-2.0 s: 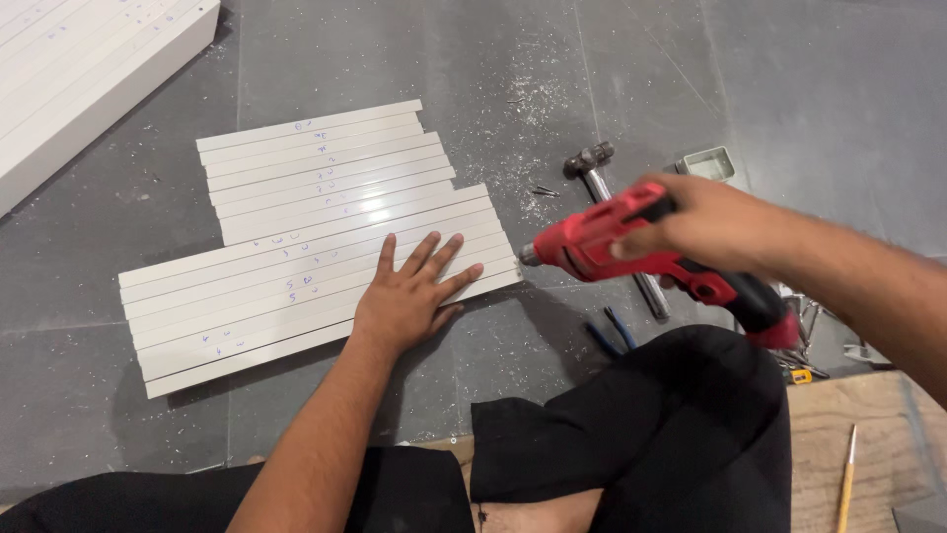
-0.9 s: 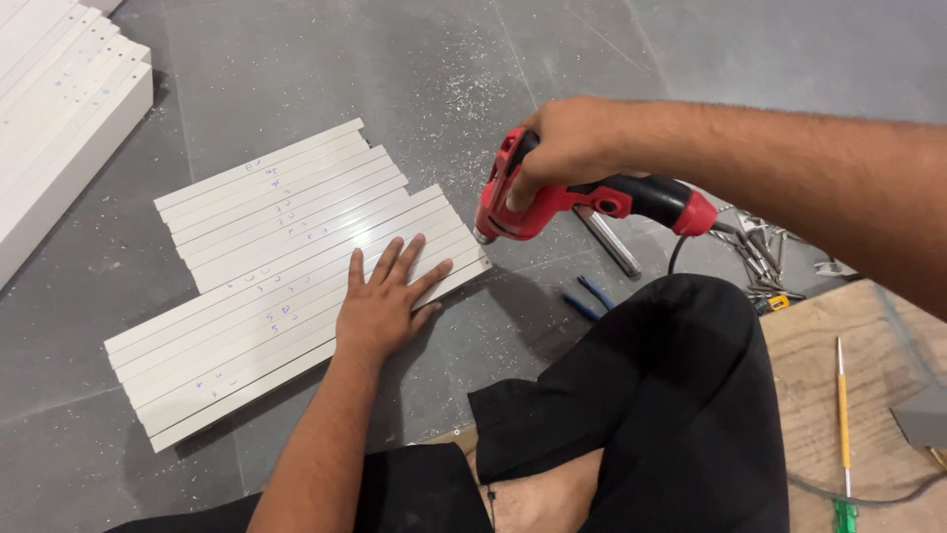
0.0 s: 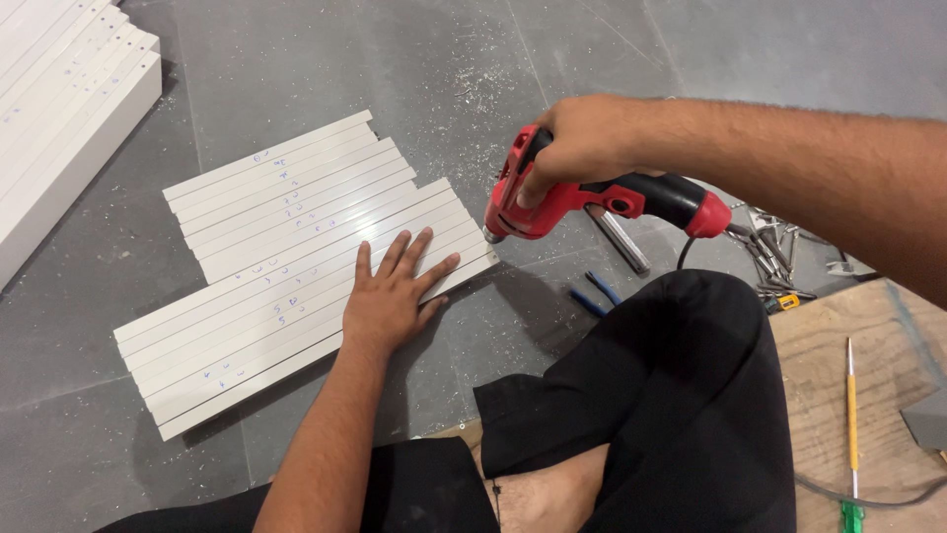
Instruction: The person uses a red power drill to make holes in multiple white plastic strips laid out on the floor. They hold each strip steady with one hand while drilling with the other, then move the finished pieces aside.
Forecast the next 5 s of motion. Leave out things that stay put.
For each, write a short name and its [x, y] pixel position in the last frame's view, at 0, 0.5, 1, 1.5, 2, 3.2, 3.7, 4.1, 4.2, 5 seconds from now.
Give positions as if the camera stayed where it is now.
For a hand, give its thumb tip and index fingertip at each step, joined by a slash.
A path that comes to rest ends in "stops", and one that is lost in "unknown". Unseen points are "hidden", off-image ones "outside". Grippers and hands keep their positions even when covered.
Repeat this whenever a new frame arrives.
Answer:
red power drill: [570, 190] [564, 199] [561, 199] [562, 200] [546, 206] [538, 204] [543, 200] [541, 202] [536, 200] [504, 204]
right hand: [534, 205]/[536, 172] [516, 209]/[529, 194] [508, 209]/[517, 191] [519, 216]/[525, 178] [523, 225]/[523, 179] [521, 226]/[518, 183] [522, 219]/[523, 184] [523, 221]/[519, 177] [520, 222]/[514, 175] [499, 226]/[477, 213]

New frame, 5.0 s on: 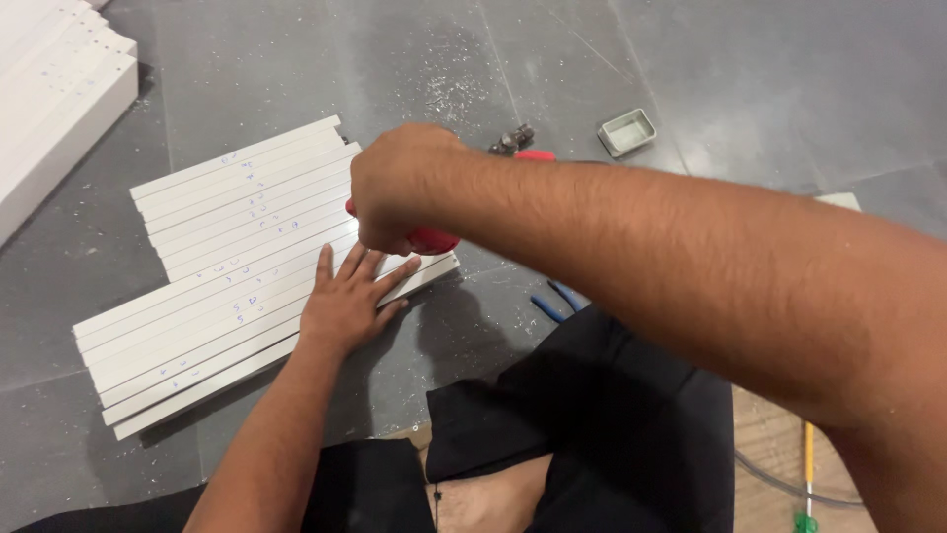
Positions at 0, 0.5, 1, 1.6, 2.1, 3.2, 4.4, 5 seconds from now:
red power drill: [436, 219] [452, 214] [451, 212] [453, 212] [455, 213] [451, 211] [464, 205] [495, 198]
right hand: [427, 242]/[412, 226] [459, 234]/[440, 219] [448, 235]/[439, 227] [444, 232]/[438, 221] [456, 232]/[445, 219] [449, 237]/[438, 222] [478, 224]/[449, 212] [475, 220]/[464, 189]

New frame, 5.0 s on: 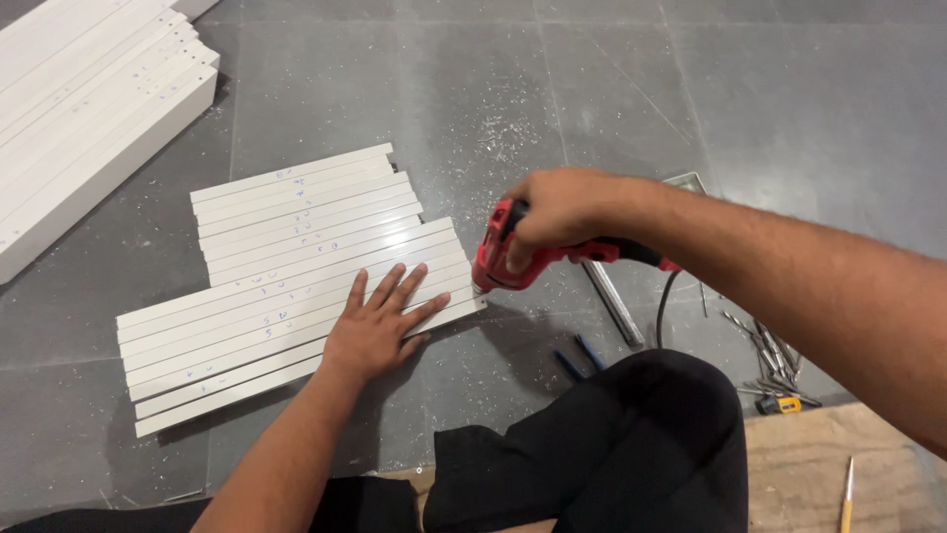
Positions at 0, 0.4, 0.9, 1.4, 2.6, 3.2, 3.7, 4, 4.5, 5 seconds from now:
red power drill: [545, 247] [563, 237] [609, 224] [580, 233] [572, 229] [588, 263] [549, 246] [555, 241] [569, 236] [583, 230]
right hand: [524, 269]/[512, 233] [534, 260]/[524, 223] [602, 238]/[588, 189] [594, 225]/[578, 225] [579, 239]/[573, 193] [564, 292]/[563, 230] [541, 270]/[527, 229] [531, 261]/[528, 231] [549, 255]/[540, 223] [557, 245]/[561, 219]

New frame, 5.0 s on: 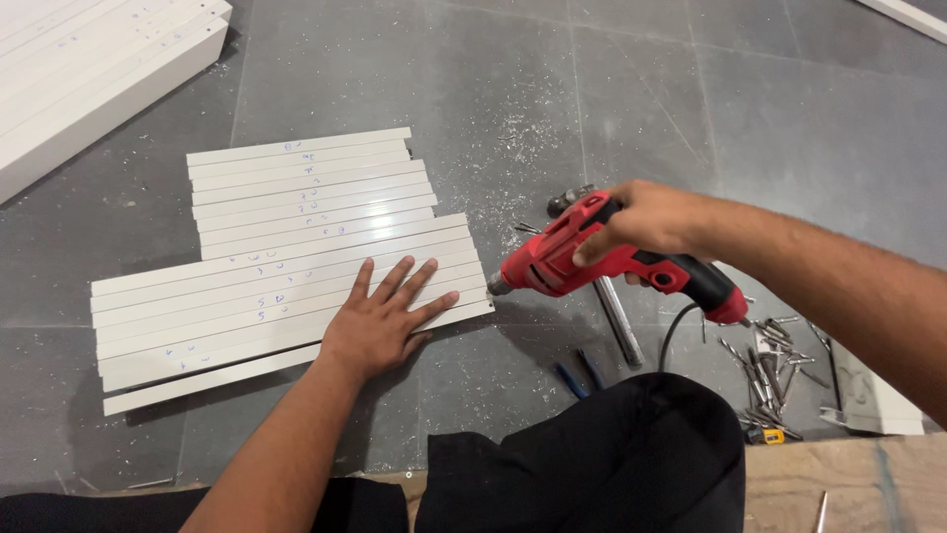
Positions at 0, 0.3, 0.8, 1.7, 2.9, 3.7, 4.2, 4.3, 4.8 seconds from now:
red power drill: [599, 249] [604, 247] [609, 250] [643, 234] [570, 257] [671, 195] [611, 250] [602, 247] [590, 246]
left hand: [432, 340]/[455, 296] [432, 340]/[455, 297] [433, 338]/[456, 295] [434, 339]/[458, 295] [433, 337]/[458, 294] [432, 338]/[456, 293] [426, 330]/[443, 289] [423, 330]/[431, 292] [420, 348]/[402, 307]
right hand: [574, 260]/[575, 234] [584, 254]/[590, 240] [607, 254]/[610, 249] [630, 266]/[608, 209] [563, 288]/[535, 230] [660, 221]/[652, 172] [639, 248]/[611, 240] [624, 241]/[598, 237] [609, 242]/[588, 239]

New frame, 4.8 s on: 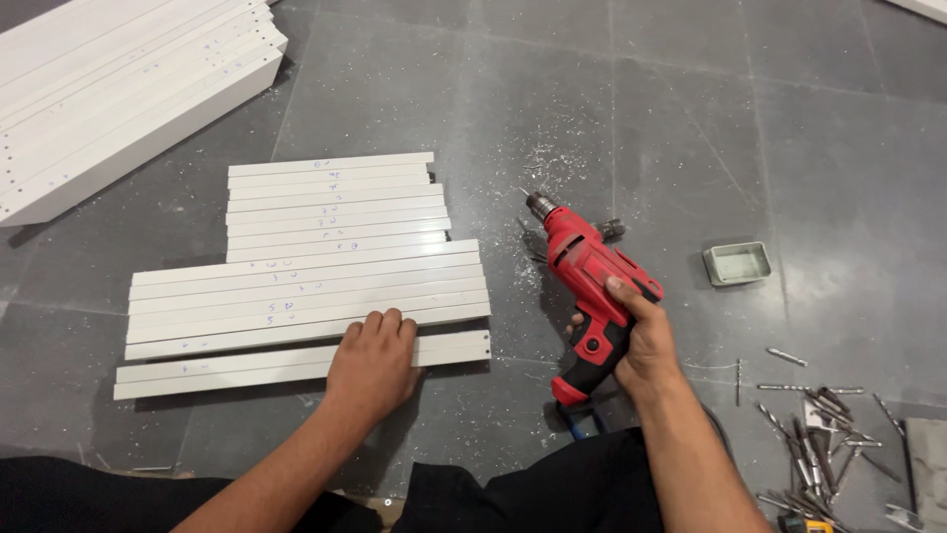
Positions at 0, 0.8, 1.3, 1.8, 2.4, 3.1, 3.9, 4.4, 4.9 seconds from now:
red power drill: [595, 284] [583, 291] [582, 292] [573, 300] [565, 298] [440, 295] [357, 290] [369, 287] [361, 291]
pair of white plastic strips: [302, 364] [262, 463] stops
long white plastic strip: [306, 330] [306, 330] [221, 335] [176, 342] [163, 343] [169, 338] [159, 339] stops
bunch of long white plastic strips: [306, 290] [306, 290] [222, 295] [175, 298] [164, 295] [156, 302] stops
left hand: [416, 372]/[401, 331] [475, 350]/[495, 283] [405, 335]/[414, 301] [374, 342]/[369, 328] [356, 298]/[352, 282] [328, 323]/[328, 313] [328, 325]/[337, 316] stops
right hand: [612, 281]/[596, 276] [597, 289]/[587, 279] [593, 294]/[583, 288] [584, 301]/[577, 284] [571, 302]/[569, 274] [400, 325]/[413, 271] [305, 318]/[367, 284] [319, 316]/[361, 273] [312, 316]/[359, 284]

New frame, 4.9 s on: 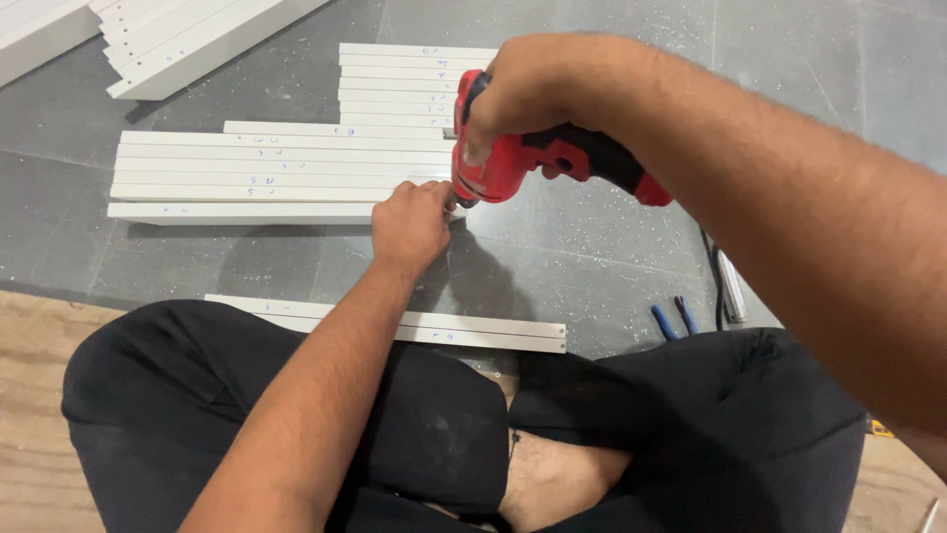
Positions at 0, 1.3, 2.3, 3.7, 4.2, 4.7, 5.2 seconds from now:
red power drill: [527, 145] [537, 161] [525, 147] [501, 163] [499, 164] [500, 166] [489, 162]
left hand: [439, 213]/[446, 208] [408, 206]/[296, 196] [406, 209]/[312, 200] [405, 205]/[298, 194] stops
right hand: [484, 163]/[518, 144] [502, 183]/[516, 146] [481, 158]/[500, 136] [474, 175]/[503, 164] [478, 178]/[506, 164] [480, 184]/[504, 160] [469, 180]/[494, 158]

